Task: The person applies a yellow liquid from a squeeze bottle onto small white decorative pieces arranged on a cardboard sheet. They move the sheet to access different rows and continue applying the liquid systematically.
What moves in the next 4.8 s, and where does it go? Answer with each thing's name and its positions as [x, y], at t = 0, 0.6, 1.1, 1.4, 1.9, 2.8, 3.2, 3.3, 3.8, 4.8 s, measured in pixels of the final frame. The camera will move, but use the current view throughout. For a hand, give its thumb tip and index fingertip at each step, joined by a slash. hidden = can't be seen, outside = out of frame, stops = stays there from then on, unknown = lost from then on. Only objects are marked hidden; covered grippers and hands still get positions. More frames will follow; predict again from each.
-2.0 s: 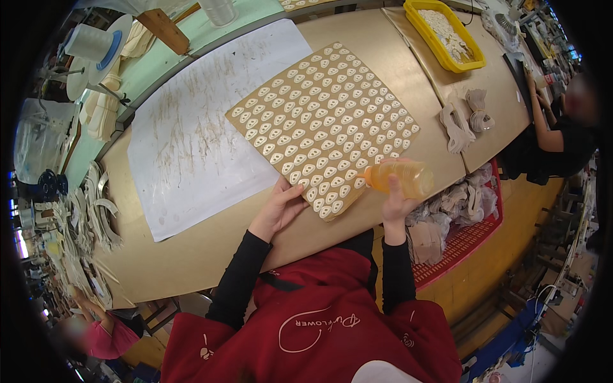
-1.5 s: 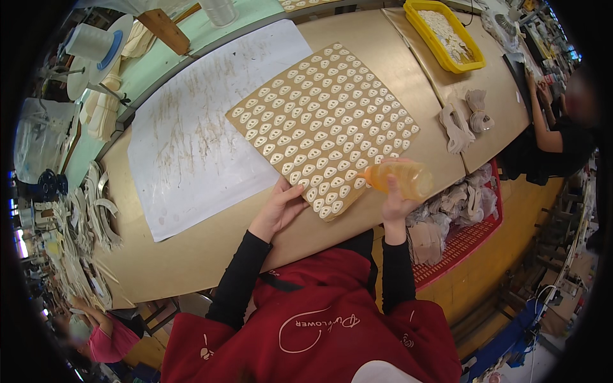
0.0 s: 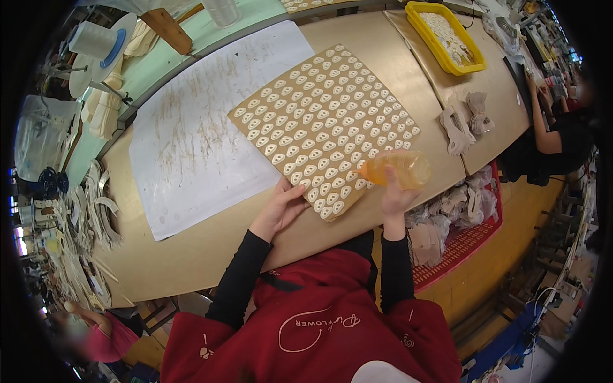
right hand: [383, 163]/[397, 153] [370, 173]/[385, 158] [372, 175]/[385, 160] [375, 166]/[389, 154] [380, 163]/[395, 151] [378, 163]/[392, 153] [378, 155]/[393, 146] [375, 154]/[390, 144] [379, 154]/[392, 144] [364, 162]/[378, 150]

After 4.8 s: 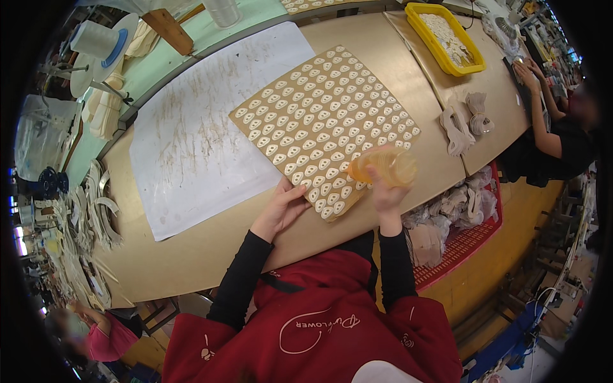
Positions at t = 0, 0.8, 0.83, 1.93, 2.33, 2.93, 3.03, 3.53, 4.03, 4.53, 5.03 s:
squeeze bottle of yellow liquid with orange nozzle: [382, 168] [427, 168] [432, 169] [407, 161] [403, 163] [403, 164] [402, 166] [398, 169] [400, 168] [403, 165] [399, 155]
right hand: [364, 162]/[379, 150] [436, 164]/[424, 152] [444, 166]/[429, 153] [414, 151]/[411, 151] [409, 153]/[410, 152] [404, 155]/[410, 152] [402, 158]/[410, 151] [392, 161]/[402, 153] [391, 161]/[402, 153] [397, 158]/[409, 150] [394, 147]/[403, 142]

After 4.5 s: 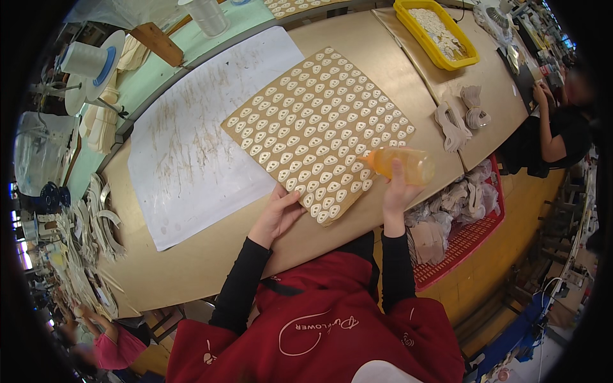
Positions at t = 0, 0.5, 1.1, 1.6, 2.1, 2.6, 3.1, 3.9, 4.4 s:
squeeze bottle of yellow liquid with orange nozzle: [398, 165] [393, 155] [390, 152] [389, 152] [386, 156] [393, 157] [393, 155] [434, 169] [425, 168]
cardboard sheet covered with small white pieces: [319, 134] [319, 134] [319, 134] [319, 134] [319, 134] [319, 134] [320, 134] [314, 125] [312, 119]
right hand: [391, 158]/[404, 149] [388, 147]/[397, 142] [384, 144]/[392, 138] [381, 145]/[390, 138] [375, 151]/[386, 141] [384, 152]/[394, 141] [386, 148]/[396, 141] [454, 168]/[432, 152] [447, 166]/[422, 151]

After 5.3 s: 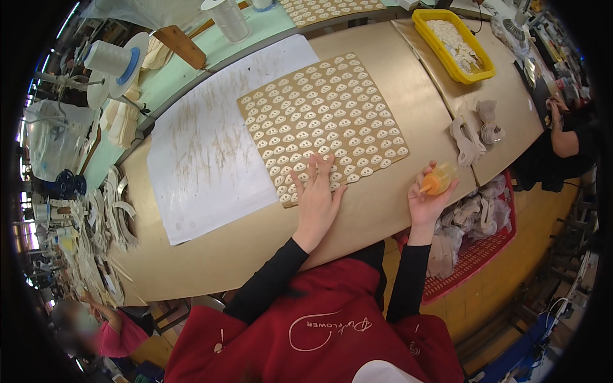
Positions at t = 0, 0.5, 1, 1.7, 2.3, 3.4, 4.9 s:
squeeze bottle of yellow liquid with orange nozzle: [437, 180] [438, 180] [438, 179] [445, 176] [443, 177] [417, 194] [455, 184]
cardboard sheet covered with small white pieces: [323, 126] [323, 126] [322, 127] [322, 127] [322, 127] [320, 131] [319, 145]
left hand: [342, 186]/[324, 154] [342, 192]/[324, 161] [302, 185]/[304, 157] [247, 168]/[229, 141] [254, 173]/[236, 155] [256, 169]/[255, 156] [243, 168]/[265, 161]
right hand: [460, 178]/[433, 163] [460, 178]/[434, 162] [460, 178]/[435, 162] [462, 174]/[439, 159] [464, 175]/[439, 159] [435, 184]/[412, 176] [459, 185]/[464, 159]

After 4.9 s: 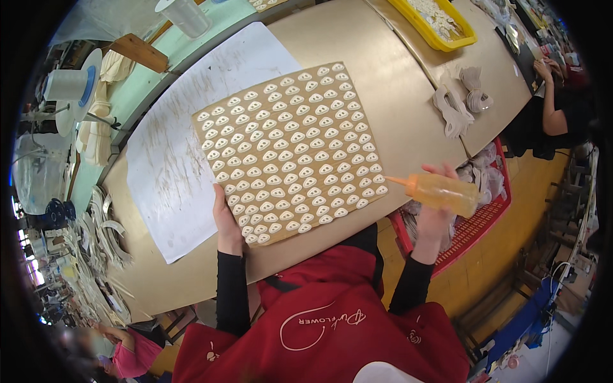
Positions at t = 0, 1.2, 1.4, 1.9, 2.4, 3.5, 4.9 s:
squeeze bottle of yellow liquid with orange nozzle: [440, 192] [418, 182] [400, 186] [316, 232] [367, 213] [370, 215] [422, 194]
cardboard sheet covered with small white pieces: [291, 153] [289, 166] stops
small white decorative piece: hidden [254, 231] [255, 232] [256, 230] [270, 233] [290, 236] [286, 238]
left hand: [216, 184]/[238, 170] [245, 229]/[240, 218] [253, 237]/[247, 226] [248, 235]/[248, 231] [261, 235]/[266, 236] [285, 240]/[285, 243] [246, 221]/[242, 213]
right hand: [443, 199]/[450, 161] [428, 178]/[425, 166] [414, 184]/[401, 166] [325, 224]/[300, 212] [379, 216]/[363, 182] [381, 216]/[368, 188] [444, 190]/[421, 172]

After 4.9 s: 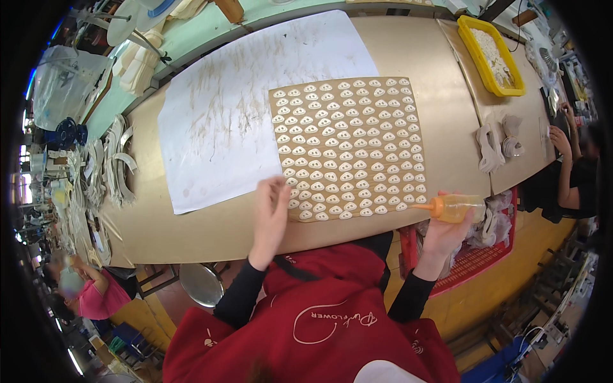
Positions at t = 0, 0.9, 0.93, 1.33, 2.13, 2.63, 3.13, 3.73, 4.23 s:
squeeze bottle of yellow liquid with orange nozzle: [455, 208] [458, 208] [458, 206] [408, 129] [394, 120] [398, 132] [390, 136] [459, 139] [439, 142]
small white decorative piece: [322, 216] [319, 213] [318, 214] [316, 221] [314, 223] stops
left hand: [288, 188]/[283, 180] [268, 119]/[299, 115] [268, 117]/[300, 114] [271, 121]/[301, 121] [266, 126]/[294, 125] [267, 126]/[296, 125] [265, 125]/[295, 123] [262, 125]/[292, 123] [260, 125]/[288, 123]
right hand: [476, 208]/[458, 189] [471, 207]/[464, 186] [470, 208]/[465, 186] [405, 124]/[410, 112] [392, 116]/[397, 106] [387, 130]/[398, 116] [370, 139]/[384, 119] [478, 136]/[458, 125] [433, 137]/[442, 129]

